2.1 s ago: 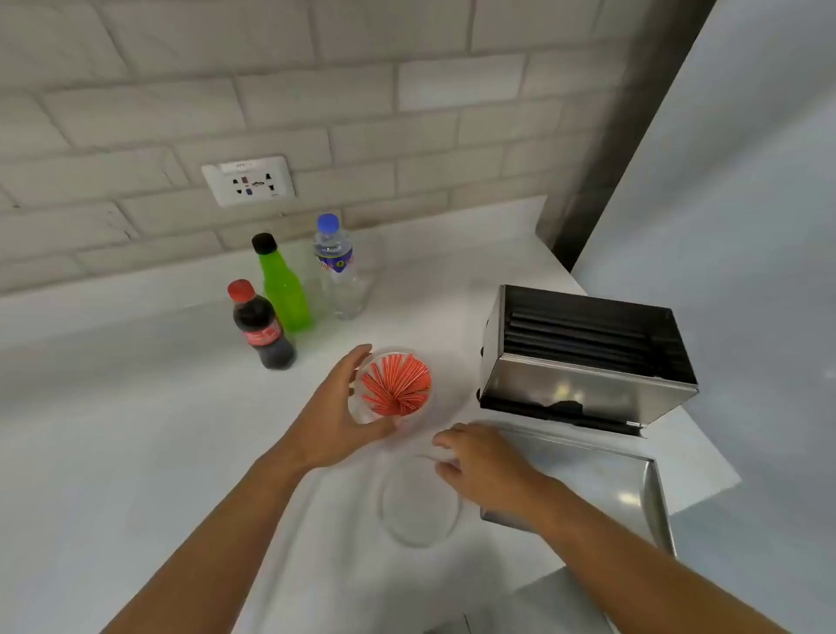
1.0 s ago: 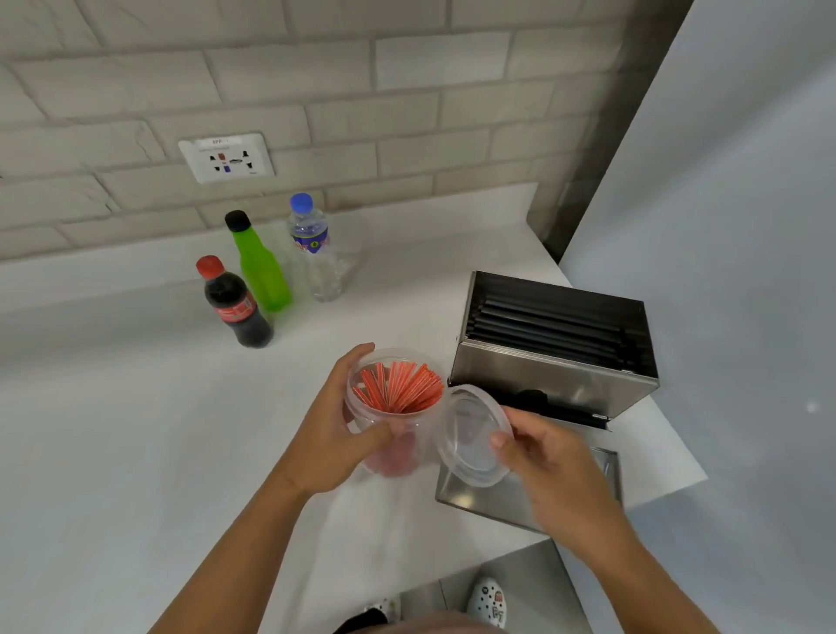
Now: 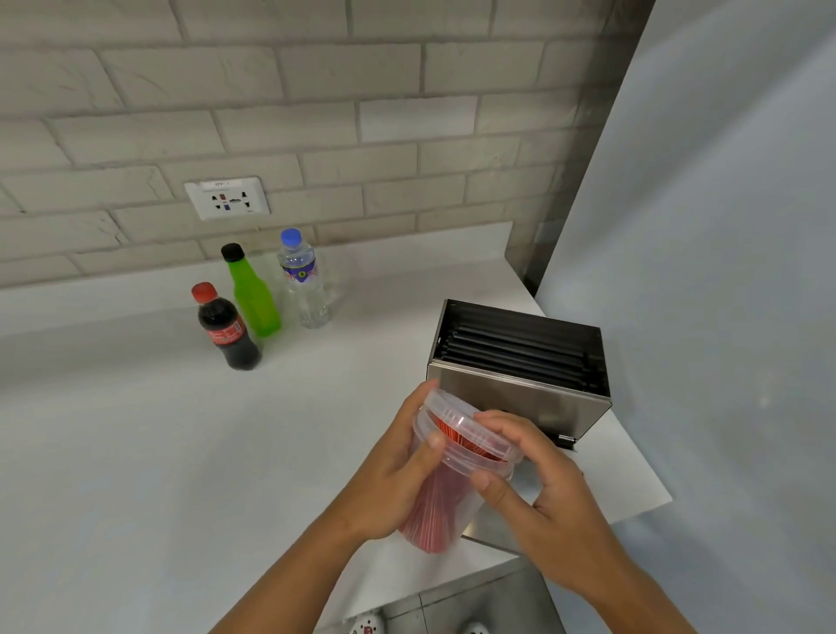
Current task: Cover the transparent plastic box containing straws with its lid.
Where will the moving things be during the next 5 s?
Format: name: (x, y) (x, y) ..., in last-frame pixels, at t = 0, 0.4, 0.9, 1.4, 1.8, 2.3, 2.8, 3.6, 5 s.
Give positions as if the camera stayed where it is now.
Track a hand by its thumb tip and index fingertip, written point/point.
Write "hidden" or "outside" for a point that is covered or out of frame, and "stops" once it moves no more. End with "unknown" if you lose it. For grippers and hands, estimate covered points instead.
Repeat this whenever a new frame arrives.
transparent plastic box of red straws: (447, 484) (441, 482) (444, 460) (446, 465) (439, 466) (456, 446) (454, 404) (462, 406) (445, 424)
round transparent plastic lid: (472, 426) (462, 427) (462, 401) (457, 409) (460, 411) (480, 405) (500, 372) (511, 390) (484, 400)
left hand: (455, 429)/(445, 383) (430, 414)/(443, 378) (427, 386)/(444, 364) (427, 392)/(443, 383) (415, 391)/(449, 377) (442, 400)/(465, 396) (410, 363)/(434, 358) (421, 363)/(449, 368) (404, 372)/(442, 394)
right hand: (475, 470)/(473, 421) (467, 461)/(462, 416) (469, 435)/(466, 387) (474, 423)/(460, 399) (474, 433)/(465, 399) (493, 417)/(473, 374) (484, 383)/(487, 329) (492, 400)/(509, 335) (470, 399)/(473, 339)

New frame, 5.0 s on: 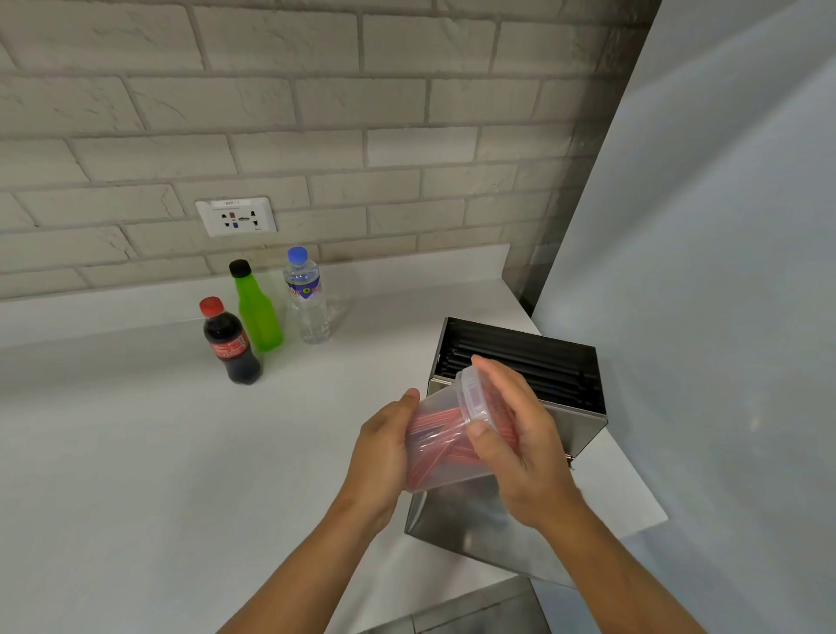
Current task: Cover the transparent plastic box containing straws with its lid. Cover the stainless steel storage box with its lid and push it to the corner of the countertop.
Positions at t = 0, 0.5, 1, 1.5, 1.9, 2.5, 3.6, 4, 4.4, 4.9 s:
transparent plastic box of red straws: (448, 438) (439, 416) (434, 410) (426, 406) (416, 402) (389, 417) (317, 420) (329, 417) stops
round transparent plastic lid: (487, 413) (471, 381) (474, 384) (464, 383) (455, 387) (397, 400) (314, 404) (324, 403) stops
stainless steel lid: (486, 524) (486, 524) (486, 524) (486, 524) (486, 524) (486, 524) (486, 524) (486, 524) (486, 524) (507, 516)
left hand: (408, 387)/(444, 408) (404, 378)/(418, 399) (401, 384)/(414, 383) (390, 379)/(406, 380) (378, 372)/(397, 380) (368, 384)/(366, 365) (293, 396)/(284, 381) (331, 395)/(335, 380) (434, 452)/(435, 432) (454, 494)/(447, 469)
right hand: (473, 413)/(475, 356) (453, 368)/(466, 335) (454, 380)/(456, 330) (447, 385)/(448, 331) (460, 353)/(446, 331) (426, 375)/(410, 383) (346, 403)/(364, 388) (452, 415)/(456, 395) (563, 479)/(566, 456) (557, 523)/(572, 491)

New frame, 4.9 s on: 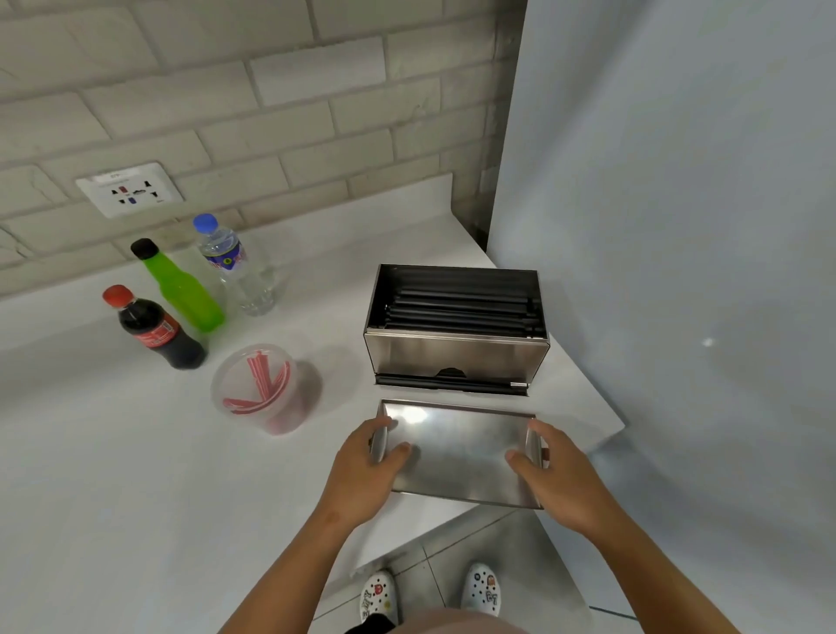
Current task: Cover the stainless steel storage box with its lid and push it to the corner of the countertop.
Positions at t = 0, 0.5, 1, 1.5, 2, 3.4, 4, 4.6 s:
stainless steel lid: (458, 454) (449, 436) (429, 362) (428, 309) (449, 277) (448, 287) (461, 297) (459, 299)
left hand: (406, 441)/(398, 418) (361, 410)/(370, 374) (355, 351)/(320, 314) (342, 284)/(339, 277) (379, 284)/(379, 291) (402, 297)/(393, 282) (412, 305)/(391, 279) (482, 344)/(495, 306)
right hand: (509, 451)/(527, 417) (499, 435)/(499, 445) (542, 366)/(516, 380) (529, 329)/(513, 297) (535, 258)/(538, 296) (515, 281)/(522, 264) (519, 332)/(536, 276) (529, 347)/(532, 304)

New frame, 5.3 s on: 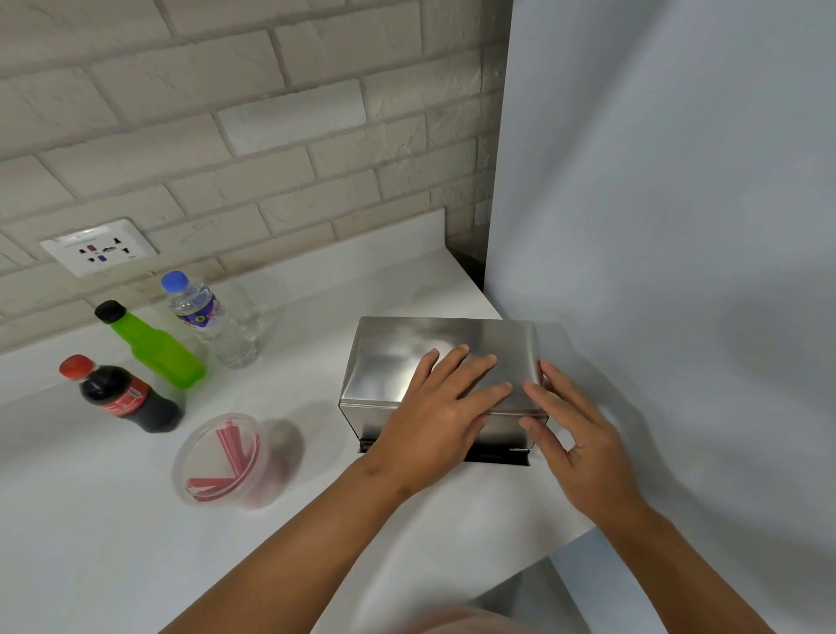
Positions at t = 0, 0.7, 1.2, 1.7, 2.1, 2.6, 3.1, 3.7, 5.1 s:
stainless steel lid: (444, 363) (444, 364) (443, 364) (443, 362) (443, 362) (427, 361) (437, 363) (437, 400) (406, 308)
stainless steel storage box: (477, 425) (477, 425) (477, 425) (477, 425) (477, 425) (477, 425) (447, 418) (452, 450) (423, 356)
left hand: (481, 412)/(502, 384) (464, 373)/(464, 334) (410, 369)/(406, 334) (356, 375)/(350, 341) (357, 375)/(351, 340) (362, 376)/(348, 344) (358, 389)/(342, 354) (379, 472)/(345, 425) (376, 357)/(348, 313)
right hand: (523, 422)/(523, 386) (500, 363)/(507, 327) (474, 359)/(474, 332) (383, 350)/(380, 319) (383, 351)/(380, 323) (463, 365)/(477, 318) (482, 373)/(521, 324) (493, 403)/(509, 337) (453, 334)/(454, 276)

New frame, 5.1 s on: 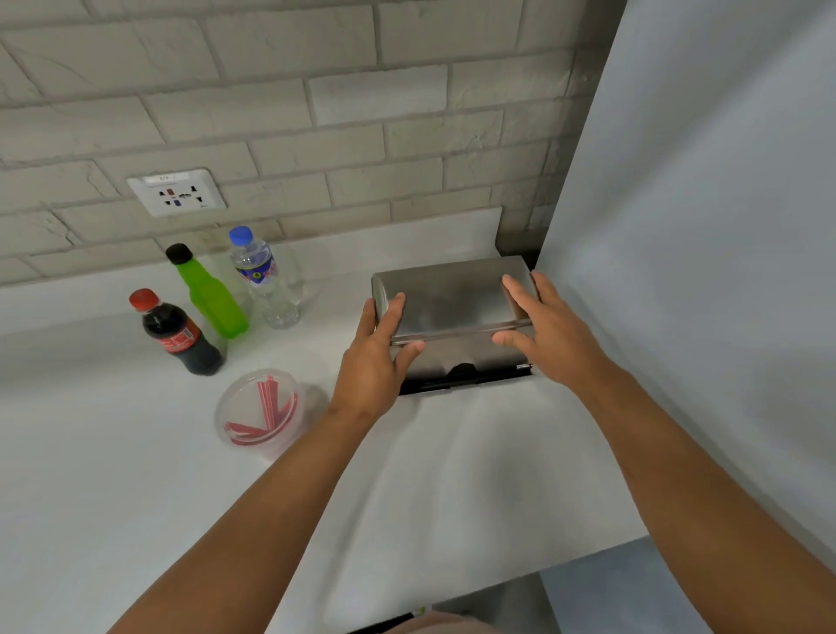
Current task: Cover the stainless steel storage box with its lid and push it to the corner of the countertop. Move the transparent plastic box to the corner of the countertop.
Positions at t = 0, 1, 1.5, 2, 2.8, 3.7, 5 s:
transparent plastic box of red straws: (266, 418) (266, 418) (266, 418) (266, 418) (266, 418) (266, 418) (348, 286)
round transparent plastic lid: (257, 408) (257, 408) (257, 408) (257, 408) (257, 408) (257, 408) (348, 269)
stainless steel lid: (456, 298) (451, 225) stops
stainless steel storage box: (460, 349) (457, 272) stops
left hand: (420, 340)/(400, 294) (423, 259)/(405, 224) (422, 259)/(404, 225) (424, 256)/(403, 218) (368, 403)/(366, 369) (228, 442)/(233, 389) (330, 286)/(318, 260)
right hand: (498, 332)/(509, 275) (487, 254)/(495, 209) (487, 253)/(493, 208) (486, 253)/(495, 205) (476, 384)/(472, 346) (277, 453)/(286, 404) (348, 294)/(353, 278)

